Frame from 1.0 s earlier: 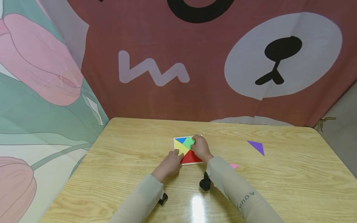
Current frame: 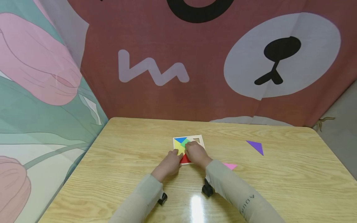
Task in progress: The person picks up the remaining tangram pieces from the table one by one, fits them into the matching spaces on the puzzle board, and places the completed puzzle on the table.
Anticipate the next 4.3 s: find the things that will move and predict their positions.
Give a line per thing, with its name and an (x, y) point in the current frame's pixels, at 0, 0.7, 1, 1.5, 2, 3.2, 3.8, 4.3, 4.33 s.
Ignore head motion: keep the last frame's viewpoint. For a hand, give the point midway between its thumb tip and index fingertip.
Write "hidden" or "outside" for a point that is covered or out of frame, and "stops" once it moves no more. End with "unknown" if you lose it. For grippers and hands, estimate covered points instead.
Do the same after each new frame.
right hand: (188, 151) (187, 149) (186, 149) (186, 149) (196, 147) (220, 161) (230, 166) stops

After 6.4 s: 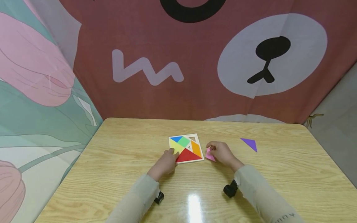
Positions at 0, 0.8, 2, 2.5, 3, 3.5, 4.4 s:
small pink triangle tangram piece: (210, 155) (201, 149) (194, 145) (191, 144) (190, 145) stops
right hand: (209, 151) (203, 144) (197, 140) (195, 140) (193, 141) (190, 142) (190, 143)

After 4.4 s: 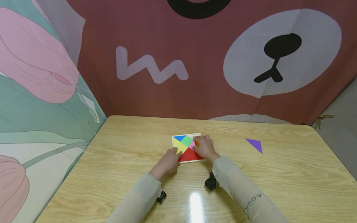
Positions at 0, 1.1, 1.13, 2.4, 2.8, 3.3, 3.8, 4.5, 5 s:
right hand: (193, 143) (194, 146) (194, 146) (191, 151) (197, 149) (208, 146) (220, 143) (240, 140) (250, 141)

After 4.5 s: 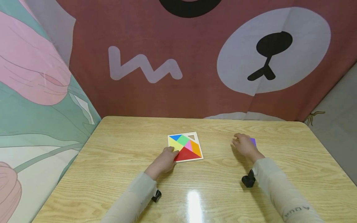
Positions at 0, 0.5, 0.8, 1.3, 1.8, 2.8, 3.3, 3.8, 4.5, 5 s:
purple triangle tangram piece: (253, 141) (247, 139) (247, 139) (249, 139) (249, 139) (250, 142) (246, 142) (238, 140) (226, 138) (218, 137)
right hand: (235, 138) (244, 139) (247, 140) (252, 141) (253, 142) (257, 142) (253, 141) (244, 139) (233, 137) (224, 135)

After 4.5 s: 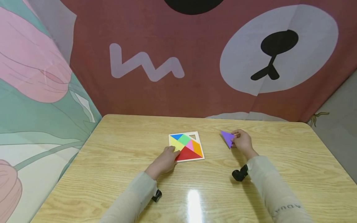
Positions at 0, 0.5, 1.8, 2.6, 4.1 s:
purple triangle tangram piece: (228, 138) (219, 137) (199, 134) (195, 134) hidden
right hand: (235, 137) (226, 136) (205, 132) (200, 132) unknown

